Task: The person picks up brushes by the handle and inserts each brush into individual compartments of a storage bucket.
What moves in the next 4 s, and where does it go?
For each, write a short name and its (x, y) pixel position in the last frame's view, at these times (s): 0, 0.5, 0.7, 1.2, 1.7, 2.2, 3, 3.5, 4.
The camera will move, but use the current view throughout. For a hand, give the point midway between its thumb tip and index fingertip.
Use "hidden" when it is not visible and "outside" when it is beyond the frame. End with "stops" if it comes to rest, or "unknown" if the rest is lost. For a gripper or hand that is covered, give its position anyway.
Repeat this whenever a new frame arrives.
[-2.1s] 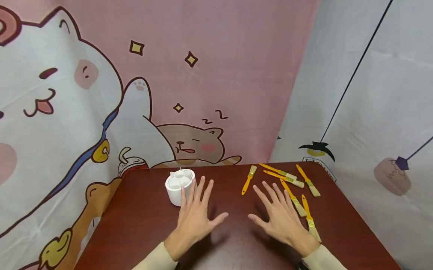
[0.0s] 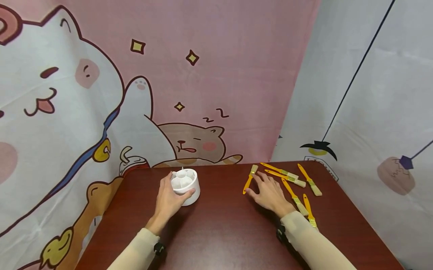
white round compartment bucket: (185, 187) (190, 189) (193, 191) (205, 197) (219, 205) stops
left hand: (187, 181) (193, 184) (196, 186) (208, 193) (223, 202) (226, 203) (224, 201) stops

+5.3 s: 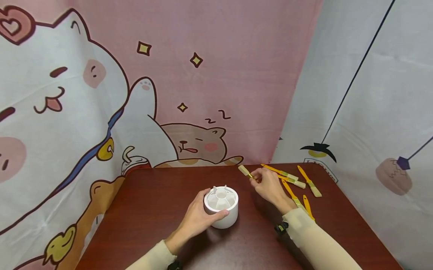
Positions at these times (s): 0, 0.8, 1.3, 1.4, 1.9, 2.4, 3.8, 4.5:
yellow-handled paintbrush: (252, 178) (247, 179) (243, 181) (242, 182) (236, 185) (227, 193) (221, 206) (215, 202)
right hand: (256, 179) (251, 179) (246, 182) (245, 183) (239, 188) (230, 195) (229, 206) (243, 193)

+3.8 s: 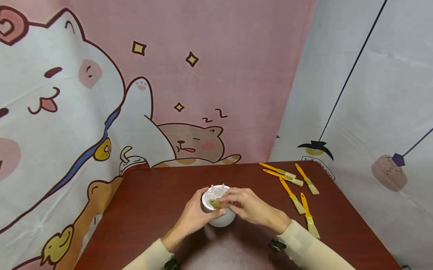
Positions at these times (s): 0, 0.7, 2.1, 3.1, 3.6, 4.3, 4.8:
yellow-handled paintbrush: (217, 205) (202, 193) stops
yellow-handled paintbrush: (292, 197) (292, 197) (292, 197) (292, 195) (288, 194) (282, 190) (273, 188)
right hand: (226, 205) (241, 191) (296, 191) (297, 195) (294, 196) (288, 194) (280, 188)

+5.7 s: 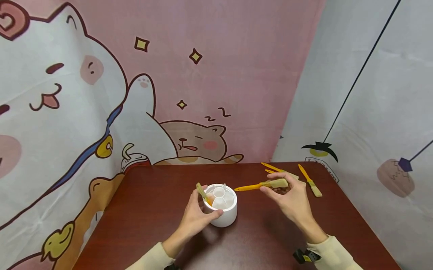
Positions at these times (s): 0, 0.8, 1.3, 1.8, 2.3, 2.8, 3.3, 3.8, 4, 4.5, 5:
yellow-handled paintbrush: (262, 185) (244, 189) (232, 193) (225, 196) (222, 196) (220, 198) (218, 203) (217, 205) (217, 207) (216, 207) (211, 204)
right hand: (270, 183) (250, 190) (237, 196) (229, 197) (225, 197) (226, 199) (225, 205) (224, 207) (224, 208) (225, 207) (235, 204)

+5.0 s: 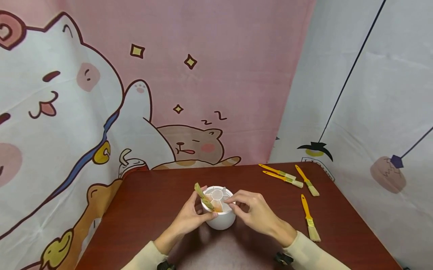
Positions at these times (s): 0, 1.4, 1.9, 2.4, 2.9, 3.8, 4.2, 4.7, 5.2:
yellow-handled paintbrush: (309, 218) (309, 218) (309, 218) (308, 218) (301, 218) (292, 216) stops
right hand: (233, 205) (293, 203) (307, 208) (310, 215) (306, 218) (301, 217) (296, 216) stops

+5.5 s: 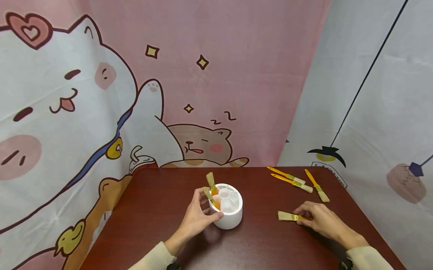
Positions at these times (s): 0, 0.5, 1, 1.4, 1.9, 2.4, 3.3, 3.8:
yellow-handled paintbrush: (298, 218) (298, 218) (297, 219) (293, 214) (288, 209) (285, 204) (277, 202) (268, 200)
right hand: (300, 220) (301, 222) (301, 221) (297, 218) (293, 213) (290, 208) (283, 203) (274, 201)

